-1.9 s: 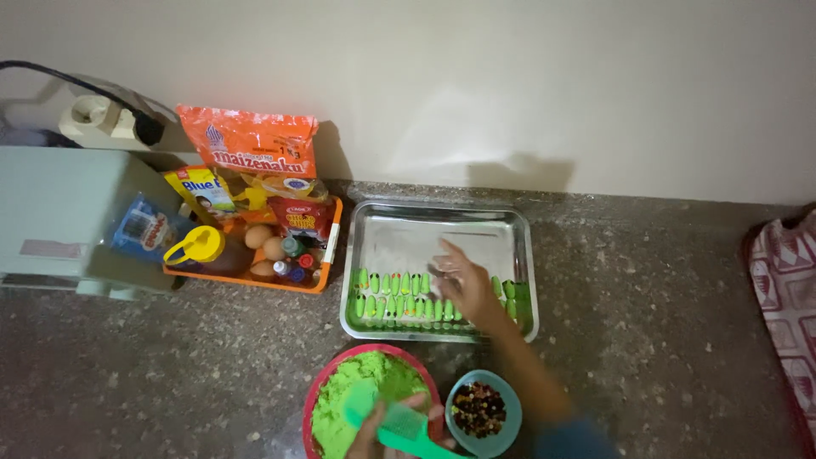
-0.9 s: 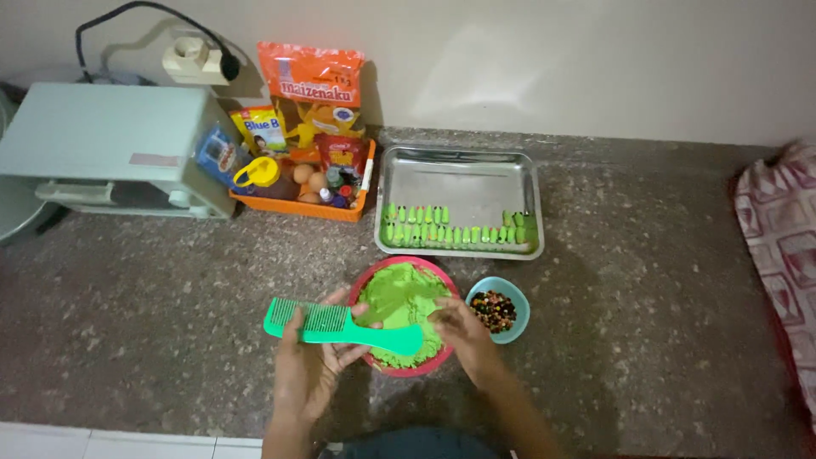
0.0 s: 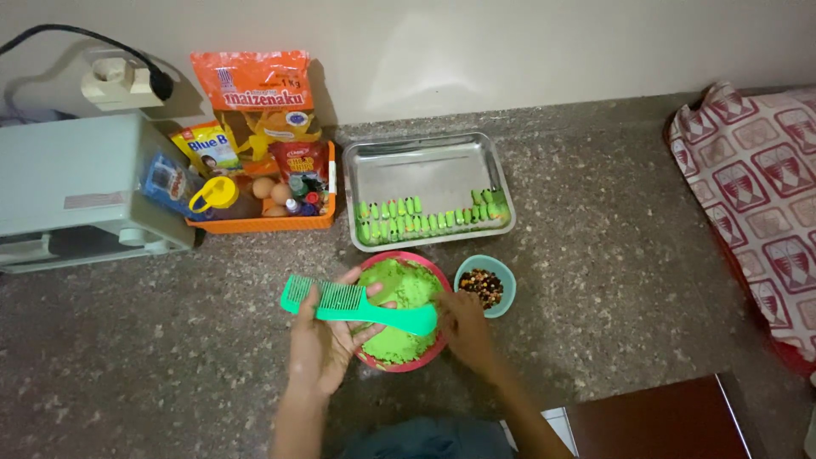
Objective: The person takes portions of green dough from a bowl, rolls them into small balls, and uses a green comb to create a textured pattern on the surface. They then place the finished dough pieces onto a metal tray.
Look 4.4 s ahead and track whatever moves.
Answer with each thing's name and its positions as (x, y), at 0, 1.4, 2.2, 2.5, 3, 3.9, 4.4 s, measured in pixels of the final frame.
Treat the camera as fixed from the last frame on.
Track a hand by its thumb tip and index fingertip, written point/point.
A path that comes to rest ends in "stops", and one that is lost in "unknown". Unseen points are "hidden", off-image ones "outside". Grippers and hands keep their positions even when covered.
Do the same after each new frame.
green plastic comb: (360, 307) (369, 283) (397, 266) (363, 259) (357, 265) (349, 266) (403, 250)
small piece of green dough: hidden hidden (380, 309) (349, 303) (343, 306) (336, 308) (387, 295)
left hand: (315, 283)/(360, 269) (322, 272)/(358, 252) (352, 265)/(377, 244) (320, 261)/(345, 235) (318, 266)/(340, 242) (309, 269)/(331, 244) (362, 247)/(386, 224)
right hand: (443, 311)/(430, 300) (444, 317)/(438, 310) (427, 331)/(410, 315) (409, 316)/(408, 288) (391, 325)/(401, 306) (414, 310)/(420, 313) (423, 328)/(405, 285)

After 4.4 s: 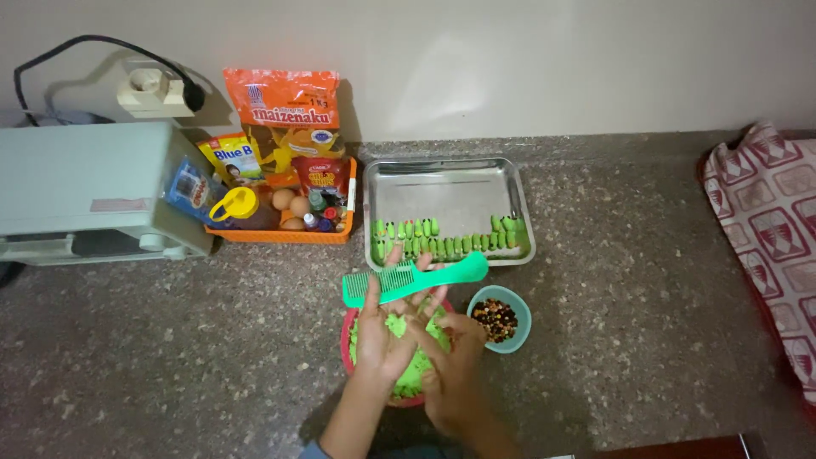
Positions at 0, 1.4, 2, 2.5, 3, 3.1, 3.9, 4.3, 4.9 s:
green plastic comb: (414, 279) (368, 283) (370, 284) (409, 283) (445, 286) (453, 289) (500, 273) (512, 279) (487, 281)
small piece of green dough: (395, 325) (354, 327) (356, 327) (392, 327) (424, 332) (432, 333) (486, 326) (502, 332) (498, 348)
left hand: (373, 274)/(399, 251) (324, 283)/(349, 256) (330, 284)/(352, 258) (367, 278)/(393, 254) (403, 276)/(433, 251) (409, 280)/(440, 253) (456, 272)/(478, 242) (473, 275)/(498, 248) (458, 275)/(471, 231)
right hand: (429, 369)/(414, 319) (423, 353)/(411, 335) (437, 357)/(432, 366) (431, 375)/(411, 331) (439, 347)/(436, 341) (437, 339)/(447, 345) (517, 383)/(505, 323) (546, 326)/(526, 275) (537, 351)/(511, 272)

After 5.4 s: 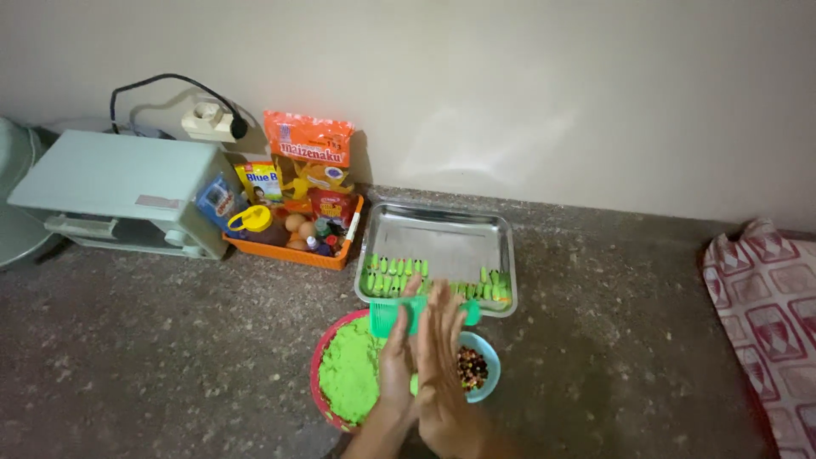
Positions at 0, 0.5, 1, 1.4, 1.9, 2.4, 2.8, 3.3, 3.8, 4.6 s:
green plastic comb: (422, 315) (444, 323) (425, 315) (421, 315) (435, 311) (424, 322) (417, 310) (422, 307) (435, 316) (434, 316)
small piece of green dough: (416, 384) (421, 376) (426, 369) (425, 364) (434, 374) (430, 372) (425, 395) (427, 376) (425, 371) hidden
left hand: (400, 308)/(421, 275) (430, 333)/(459, 316) (409, 310)/(443, 295) (402, 310)/(430, 279) (419, 312)/(455, 296) (415, 318)/(431, 287) (407, 307)/(423, 269) (410, 310)/(419, 275) (409, 306)/(453, 303) (406, 308)/(427, 275)
right hand: (421, 382)/(426, 306) (419, 316)/(460, 273) (461, 317)/(458, 251) (437, 321)/(442, 254) (454, 339)/(456, 258) (449, 321)/(458, 251) (434, 367)/(447, 277) (452, 311)/(461, 263) (438, 323)/(448, 248) (398, 365)/(400, 288)

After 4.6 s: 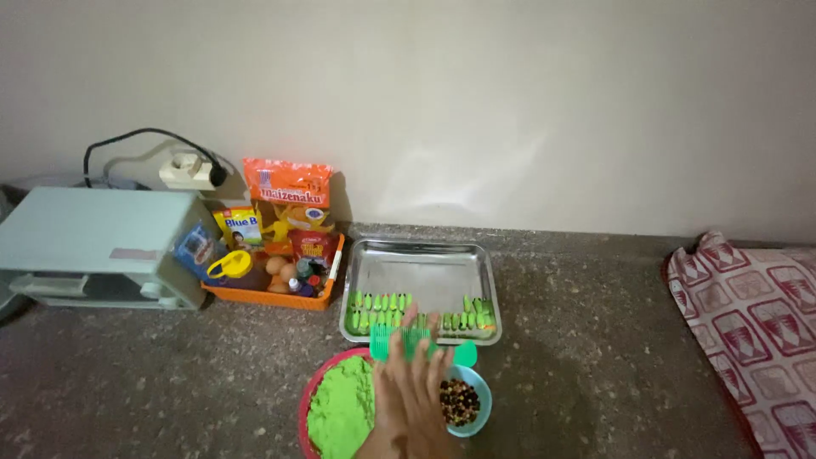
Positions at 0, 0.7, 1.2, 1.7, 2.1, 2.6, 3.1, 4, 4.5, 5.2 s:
green plastic comb: (422, 347) (440, 341) (433, 340) (432, 352) (443, 355) (422, 339) (390, 330) (394, 336) (367, 328) (379, 331)
small piece of green dough: hidden hidden hidden (420, 392) (418, 388) (414, 383) (396, 372) (402, 369) (371, 361) (379, 379)
left hand: (394, 341)/(413, 306) (400, 325)/(416, 323) (403, 390)/(404, 309) (390, 335)/(444, 327) (370, 368)/(376, 315) (380, 333)/(428, 318) (356, 330)/(376, 294) (413, 351)/(386, 315) (370, 330)/(355, 309) (336, 329)/(369, 303)
right hand: (392, 399)/(389, 321) (411, 345)/(413, 274) (388, 380)/(391, 308) (415, 341)/(412, 278) (390, 330)/(397, 278) (423, 326)/(445, 267) (404, 394)/(437, 346) (415, 372)/(410, 369) (396, 410)/(395, 415) (380, 383)/(383, 361)

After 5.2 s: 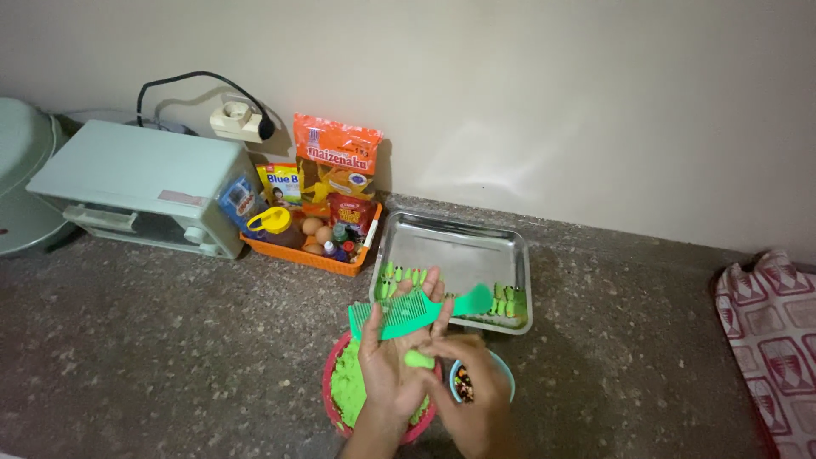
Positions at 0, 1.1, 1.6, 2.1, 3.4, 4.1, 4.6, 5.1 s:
green plastic comb: (422, 312) (434, 334) (436, 324) (428, 320) (448, 327) stops
small piece of green dough: (420, 361) (435, 384) (438, 375) (424, 373) (438, 369) (440, 376) (441, 368) (441, 377)
left hand: (379, 304)/(414, 283) (387, 316)/(428, 288) (386, 316)/(432, 282) (373, 311)/(421, 277) (395, 312)/(437, 295) (399, 317)/(454, 294) (395, 315)/(440, 281) (397, 318)/(457, 292)
right hand: (422, 365)/(427, 344) (431, 300)/(434, 260) (493, 316)/(479, 270) (474, 338)/(469, 290) (447, 309)/(431, 271) (439, 295)/(436, 253) (450, 291)/(452, 248) (431, 300)/(433, 265)

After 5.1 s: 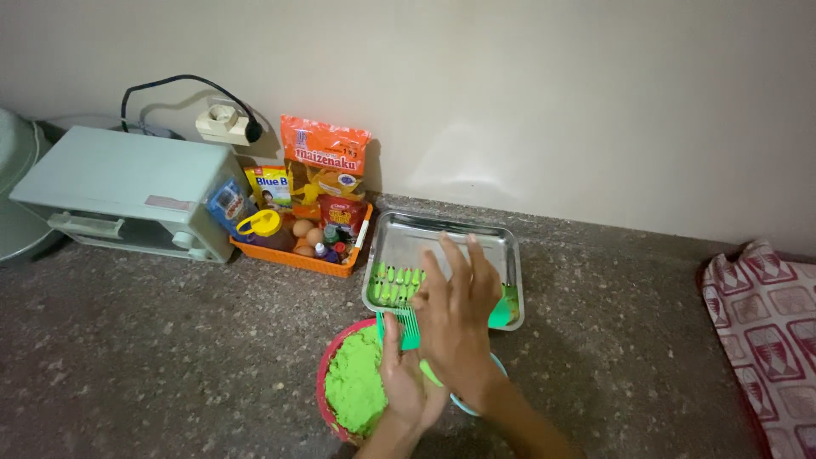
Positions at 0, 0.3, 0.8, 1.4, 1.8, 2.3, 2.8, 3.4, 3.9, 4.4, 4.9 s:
green plastic comb: (440, 325) (440, 326) (429, 310) (449, 340) (465, 350) (469, 362) (451, 337) (451, 339) (458, 342) (460, 353) (442, 340)
small piece of green dough: (431, 372) (432, 375) (419, 362) (432, 352) (435, 349) (439, 346) (428, 326) (430, 334) (439, 348) (437, 354) (424, 332)
left hand: (387, 315)/(447, 288) (385, 317)/(428, 284) (362, 307)/(414, 269) (400, 321)/(437, 301) (417, 333)/(464, 312) (428, 346)/(466, 319) (402, 318)/(431, 286) (403, 319)/(435, 285) (412, 325)/(441, 291) (420, 338)/(456, 312) (399, 319)/(436, 291)
right hand: (420, 297)/(421, 261) (430, 290)/(436, 255) (417, 372)/(426, 340) (434, 362)/(432, 332) (437, 315)/(433, 277) (441, 290)/(441, 253) (432, 342)/(439, 304) (433, 339)/(429, 321) (440, 355)/(440, 312) (442, 297)/(433, 260) (453, 292)/(454, 259)

